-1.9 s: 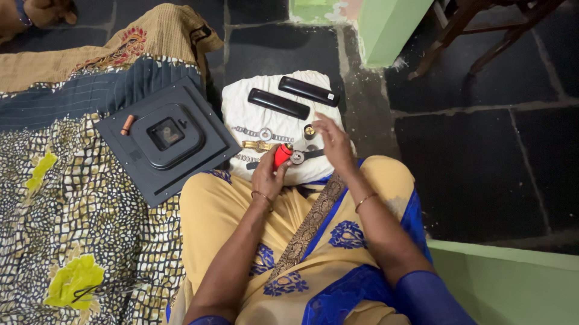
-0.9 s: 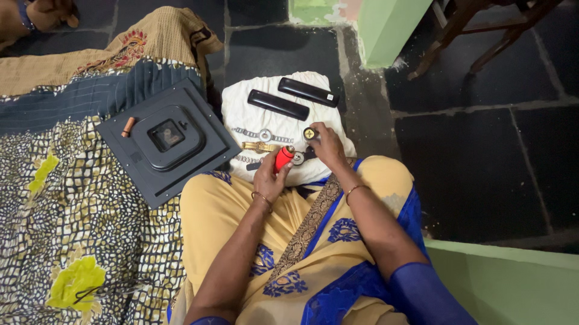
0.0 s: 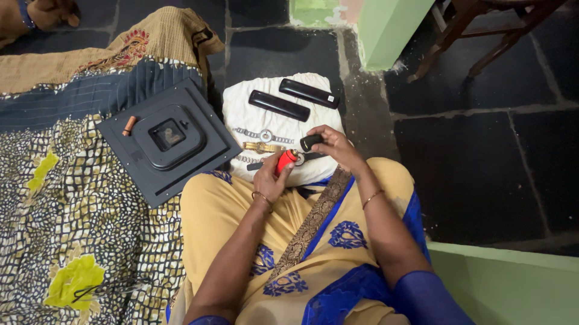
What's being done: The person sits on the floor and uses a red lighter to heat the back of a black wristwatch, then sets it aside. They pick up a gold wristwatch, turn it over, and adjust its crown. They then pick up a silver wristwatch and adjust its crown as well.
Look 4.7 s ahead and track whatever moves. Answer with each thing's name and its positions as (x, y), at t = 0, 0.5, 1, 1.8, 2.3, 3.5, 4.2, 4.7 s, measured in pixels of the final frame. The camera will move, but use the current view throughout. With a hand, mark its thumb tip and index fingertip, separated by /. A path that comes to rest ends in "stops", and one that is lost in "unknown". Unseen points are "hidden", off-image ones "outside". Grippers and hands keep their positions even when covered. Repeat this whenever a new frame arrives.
black flashlight head: (311, 142) (305, 148) (304, 149) (301, 151) (302, 151) (303, 149) (300, 151) (299, 152)
right hand: (312, 148)/(308, 134) (306, 156)/(300, 141) (308, 153)/(301, 141) (305, 158)/(298, 144) (306, 157)/(298, 144) (307, 152)/(298, 140) (303, 156)/(295, 143) (302, 156)/(295, 144)

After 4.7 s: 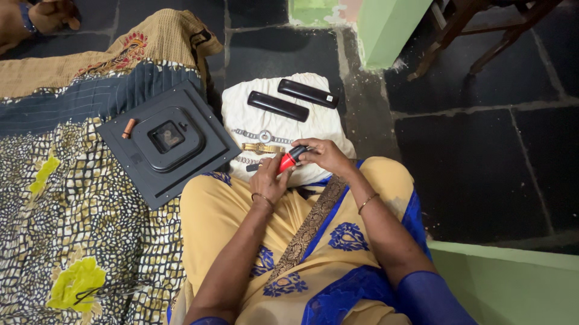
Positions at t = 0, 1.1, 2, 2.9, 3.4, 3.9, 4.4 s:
red flashlight body: (286, 163) (288, 163) (291, 165) (287, 164) (293, 165) (287, 182) (284, 178)
black flashlight head: (298, 153) (302, 155) (304, 159) (299, 154) (307, 152) (307, 167) (302, 165)
left hand: (294, 169)/(280, 150) (292, 170)/(288, 149) (294, 172)/(293, 153) (290, 171)/(287, 150) (300, 171)/(294, 144) (300, 186)/(287, 161) (297, 182)/(282, 156)
right hand: (301, 156)/(294, 144) (300, 154)/(297, 151) (300, 151)/(298, 151) (299, 161)/(292, 150) (308, 156)/(300, 146) (298, 162)/(303, 166) (309, 171)/(299, 153)

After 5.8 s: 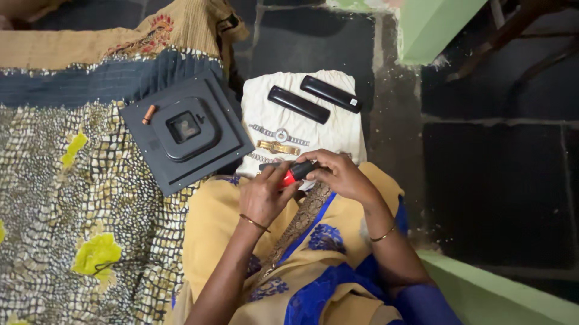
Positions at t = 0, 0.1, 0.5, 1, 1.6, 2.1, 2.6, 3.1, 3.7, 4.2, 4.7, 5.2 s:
red flashlight body: (288, 179) (287, 179) (285, 176) (285, 174) (284, 173) (285, 172) (285, 173) (288, 175) (290, 145) (290, 132) (292, 135) (293, 137)
black flashlight head: (303, 169) (303, 169) (298, 166) (299, 163) (297, 163) (298, 162) (299, 163) (301, 164) (306, 138) (304, 125) (307, 126) (308, 131)
left hand: (298, 184)/(287, 162) (297, 185)/(286, 162) (294, 182)/(285, 162) (295, 179)/(285, 162) (294, 178)/(283, 158) (295, 178)/(284, 160) (295, 178)/(283, 158) (297, 178)/(287, 159) (300, 151)/(293, 136) (303, 137)/(293, 123) (304, 141)/(294, 125) (303, 143)/(294, 128)
right hand: (308, 175)/(300, 160) (309, 176)/(299, 161) (304, 167)/(295, 156) (303, 166)/(295, 156) (302, 170)/(295, 154) (303, 166)/(295, 153) (302, 166)/(295, 154) (299, 164)/(300, 160) (305, 146)/(299, 133) (306, 125)/(301, 112) (304, 132)/(300, 121) (307, 139)/(303, 126)

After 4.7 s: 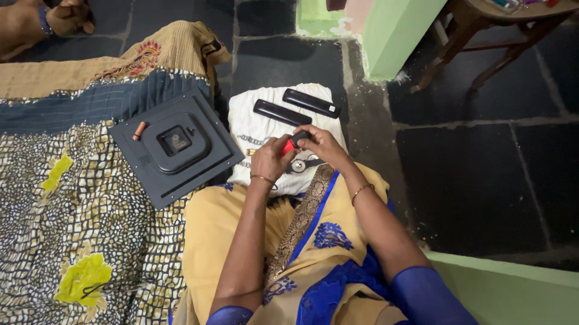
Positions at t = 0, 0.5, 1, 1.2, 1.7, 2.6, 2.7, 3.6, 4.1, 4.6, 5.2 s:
right hand: (298, 143)/(294, 134) (301, 150)/(296, 138) (303, 140)/(299, 138) (301, 144)/(298, 140) (301, 150)/(297, 139) (303, 153)/(299, 138) (302, 153)/(298, 139) stops

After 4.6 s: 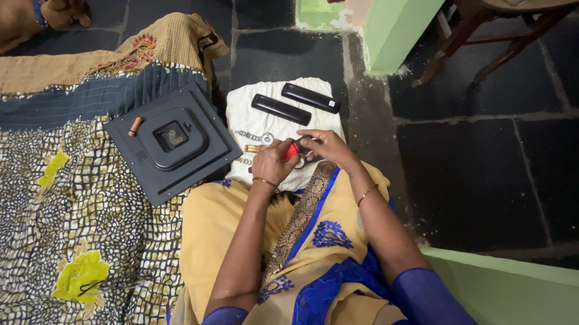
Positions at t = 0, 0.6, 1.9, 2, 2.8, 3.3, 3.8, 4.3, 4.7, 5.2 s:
right hand: (303, 143)/(298, 135) (306, 145)/(300, 139) (305, 149)/(298, 137) (307, 148)/(300, 138) (307, 145)/(301, 140) (308, 141)/(306, 146) (309, 132)/(317, 152) (307, 134)/(308, 144) (307, 134)/(308, 145) (307, 136)/(311, 149)

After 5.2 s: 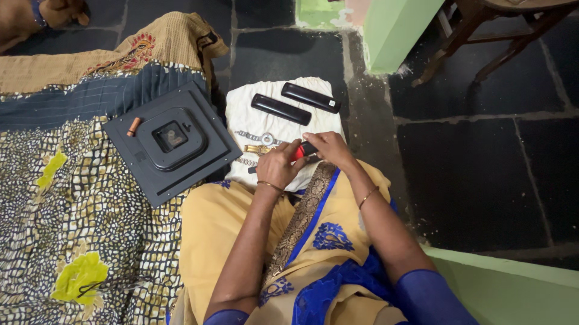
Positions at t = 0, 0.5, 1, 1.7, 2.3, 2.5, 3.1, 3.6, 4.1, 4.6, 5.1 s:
right hand: (307, 136)/(310, 148) (304, 145)/(300, 142) (307, 152)/(302, 139) (308, 149)/(302, 138) (307, 148)/(302, 139) (308, 146)/(302, 140) (308, 137)/(307, 145) (306, 151)/(299, 140) (307, 148)/(301, 144) (306, 148)/(300, 146) (307, 158)/(299, 145)

